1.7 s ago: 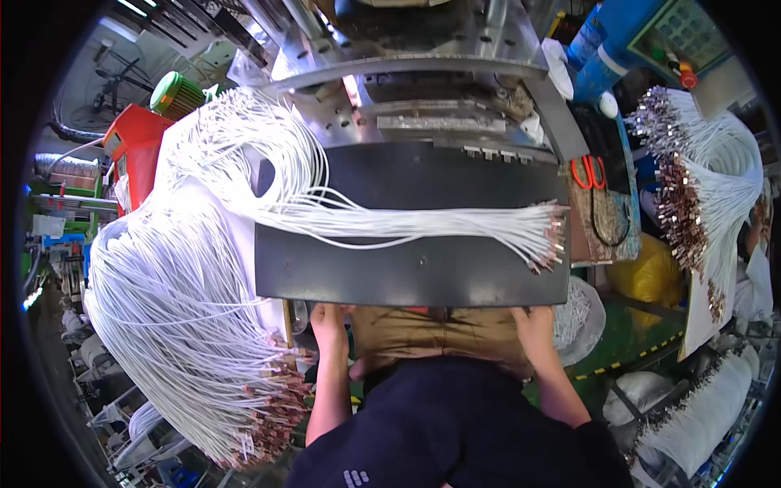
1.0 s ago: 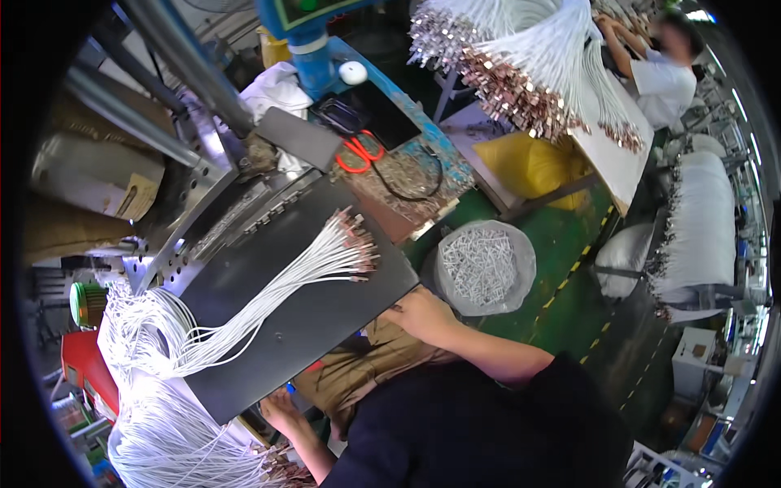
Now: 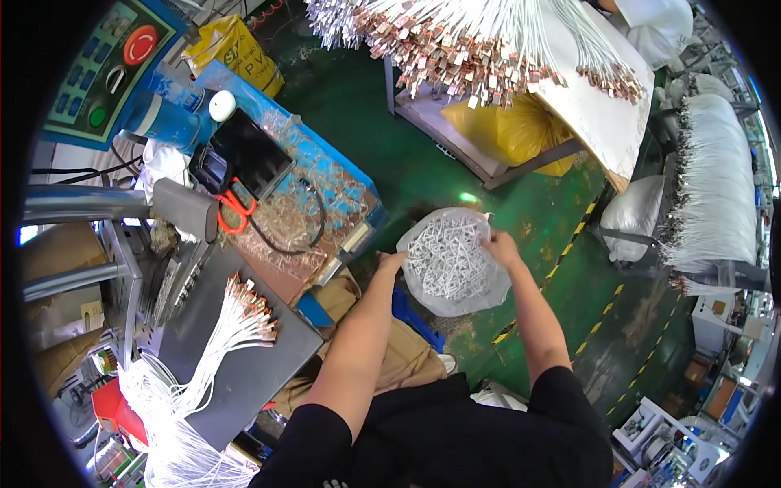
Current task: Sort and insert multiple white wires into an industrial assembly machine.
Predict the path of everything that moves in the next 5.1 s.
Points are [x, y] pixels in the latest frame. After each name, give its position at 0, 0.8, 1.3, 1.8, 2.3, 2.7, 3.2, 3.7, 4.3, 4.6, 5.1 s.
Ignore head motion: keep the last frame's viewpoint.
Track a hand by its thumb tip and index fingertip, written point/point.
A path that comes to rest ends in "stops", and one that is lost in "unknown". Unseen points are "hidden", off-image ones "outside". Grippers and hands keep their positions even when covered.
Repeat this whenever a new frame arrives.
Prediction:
clear plastic bag of white scraps: [453, 261] [459, 252] [437, 237] [454, 247] [452, 249] [447, 248] [447, 245] [442, 265] stops
left hand: [408, 248]/[382, 249] [411, 248]/[402, 253] [398, 258]/[382, 263] [406, 271]/[394, 273] [398, 248]/[388, 251] [380, 246]/[375, 254] [426, 303]/[423, 290] [447, 376]/[449, 344] [195, 342]/[194, 346] [203, 339]/[209, 354] [185, 326]/[200, 337]
right hand: [478, 243]/[484, 234] [493, 195]/[497, 193] [466, 246]/[484, 226] [515, 273]/[524, 277] [461, 211]/[484, 173] [464, 176]/[468, 172] [490, 203]/[499, 198] [467, 200]/[471, 182] [258, 325]/[236, 309] [260, 318]/[242, 307] [229, 333]/[209, 320]

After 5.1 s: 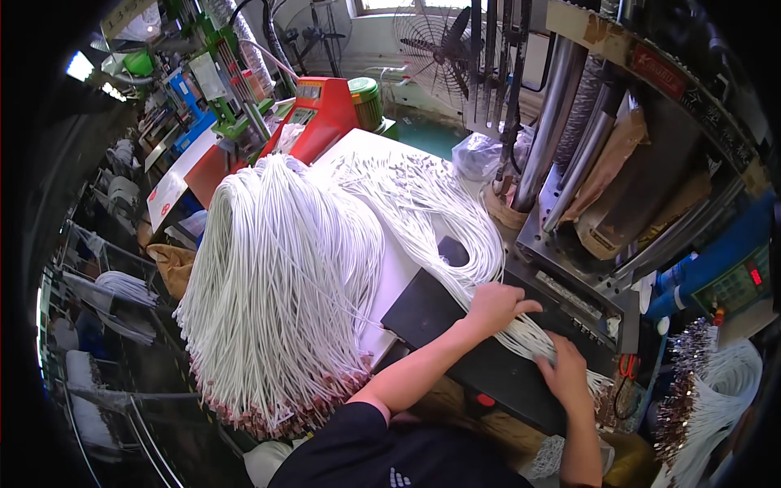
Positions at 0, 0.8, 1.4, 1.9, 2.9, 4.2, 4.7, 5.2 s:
bundle of white cables: [500, 320] [485, 316] [468, 307] [469, 306] [469, 307] [473, 308] [493, 326] [493, 326]
small white connector piece: hidden hidden hidden hidden hidden [435, 181] [504, 279] [507, 282]
left hand: [540, 306]/[512, 308] [521, 271]/[507, 269] [419, 188]/[416, 190] [413, 172]/[416, 176] [398, 179]/[397, 179] [437, 186]/[434, 184] [503, 289]/[503, 278] [502, 290]/[504, 281]
right hand: [547, 357]/[554, 336] [560, 375]/[567, 361] [554, 372]/[564, 360] [555, 369]/[564, 357] [556, 368]/[566, 357] [557, 365]/[567, 355] [531, 324]/[531, 307] [515, 284]/[512, 274]

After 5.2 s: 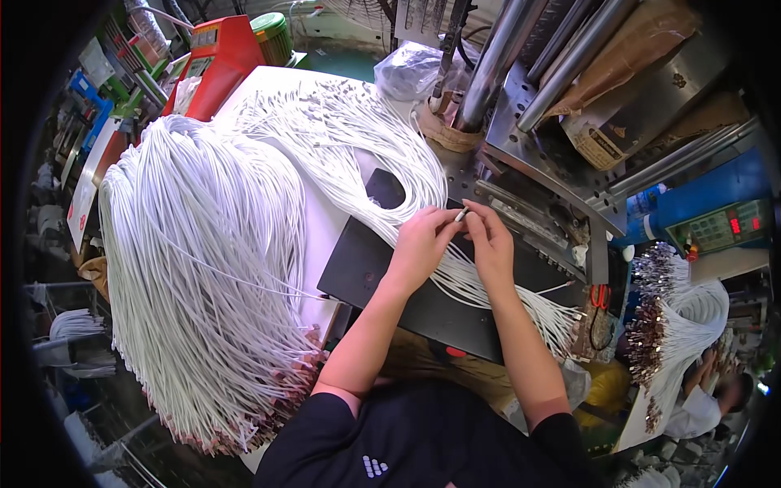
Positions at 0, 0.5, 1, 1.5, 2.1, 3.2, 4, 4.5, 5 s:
white plastic molding runner: hidden hidden hidden hidden hidden hidden [522, 198] [553, 322] hidden
left hand: [457, 226]/[457, 214] [457, 226]/[458, 217] [454, 225]/[454, 220] [456, 225]/[455, 218] [345, 144]/[336, 139] [499, 202]/[499, 189] [513, 210]/[510, 198] [542, 312]/[539, 310] [485, 197]/[483, 180]
right hand: [471, 217]/[466, 205] [474, 208]/[464, 212] [477, 209]/[463, 211] [472, 208]/[466, 218] [494, 235]/[485, 239] [557, 157]/[553, 148] [527, 206]/[522, 202] [554, 330]/[563, 321] [547, 406]/[549, 407]

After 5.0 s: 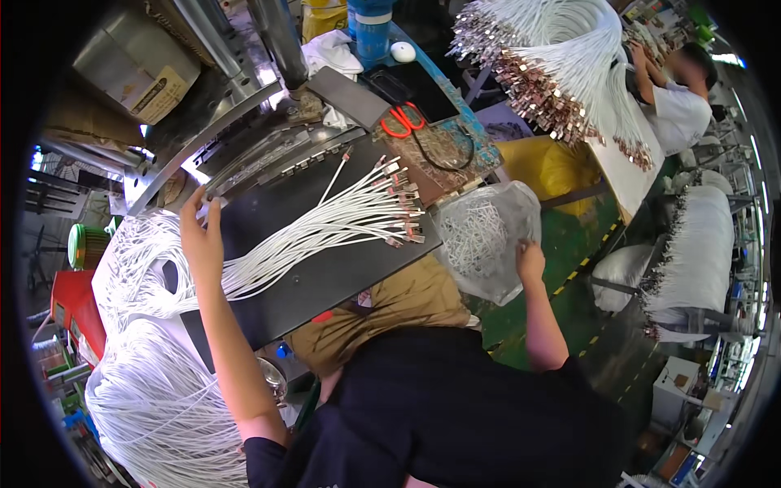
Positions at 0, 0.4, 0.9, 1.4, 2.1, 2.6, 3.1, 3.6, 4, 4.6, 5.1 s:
bundle of white cables: [278, 253] [278, 253] [278, 253] [278, 253] [278, 253] [278, 253] [278, 253] [278, 253] [268, 259] [264, 248] [250, 231]
long metal mold bar: [259, 160] [271, 157] [246, 162] [243, 127] [222, 150] hidden hidden hidden hidden hidden hidden
left hand: [213, 201]/[205, 190] [242, 185]/[231, 172] [220, 182]/[219, 181] [194, 153]/[186, 143] [222, 197]/[209, 190] [271, 348]/[281, 344] [277, 349]/[284, 347] [341, 342]/[347, 343] [247, 271]/[227, 246] [264, 256]/[253, 243] [236, 265]/[229, 254]
right hand: [520, 240]/[523, 239] [366, 147]/[359, 138] [293, 139]/[287, 132] [263, 77]/[263, 63] [290, 131]/[279, 120] [417, 272]/[413, 272] [414, 273]/[410, 272] [375, 342]/[365, 331] [348, 234]/[333, 199] [297, 251]/[289, 218] [329, 224]/[316, 200]

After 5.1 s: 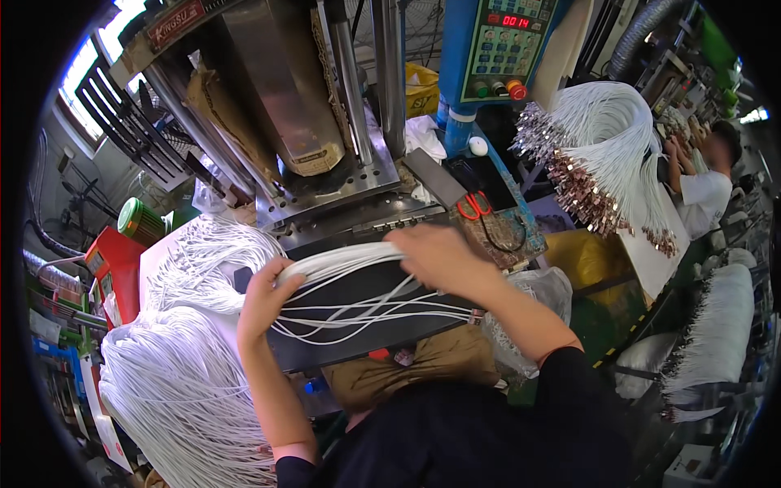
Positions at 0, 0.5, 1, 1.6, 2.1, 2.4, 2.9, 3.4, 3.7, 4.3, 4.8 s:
bundle of white cables: [330, 266] [356, 287] [355, 287] [350, 299] [347, 298] [338, 296] [325, 304] [315, 296] [334, 300] [301, 304] [309, 301]
left hand: [314, 289]/[308, 279] [350, 284]/[341, 272] [365, 287]/[354, 275] [387, 291]/[378, 279] [386, 288]/[376, 278] [388, 283]/[377, 277] [312, 276]/[301, 286] [292, 269]/[288, 282] [341, 260]/[332, 266] [252, 228]/[250, 229] [232, 240]/[224, 262]
right hand: [403, 276]/[395, 255] [429, 270]/[425, 245] [428, 268]/[424, 247] [469, 207]/[475, 184] [499, 197]/[517, 175] [434, 237]/[428, 207] [394, 302]/[380, 275] [402, 283]/[396, 258] [364, 303]/[362, 282] [369, 291]/[375, 280] [381, 282]/[390, 273]

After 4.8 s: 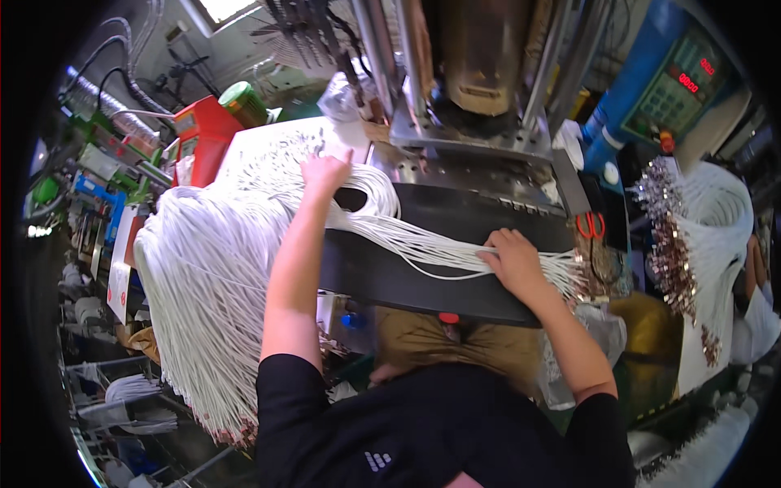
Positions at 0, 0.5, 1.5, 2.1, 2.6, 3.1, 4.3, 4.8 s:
bundle of white cables: [405, 239] [420, 252] [420, 252] [420, 252] [420, 252] [420, 252] [420, 252] [434, 250]
left hand: [349, 152]/[330, 169] [472, 164]/[464, 150] [495, 217]/[488, 193] [373, 309]/[385, 313] [389, 313]/[399, 319] [389, 309]/[397, 315] [395, 335]/[387, 333] [430, 259]/[439, 235]
right hand: [483, 252]/[495, 249] [510, 136]/[514, 127] [488, 129]/[489, 120] [521, 346]/[517, 341] [543, 336]/[534, 343] [508, 334]/[502, 341] [582, 371]/[578, 375] [538, 271]/[543, 250]

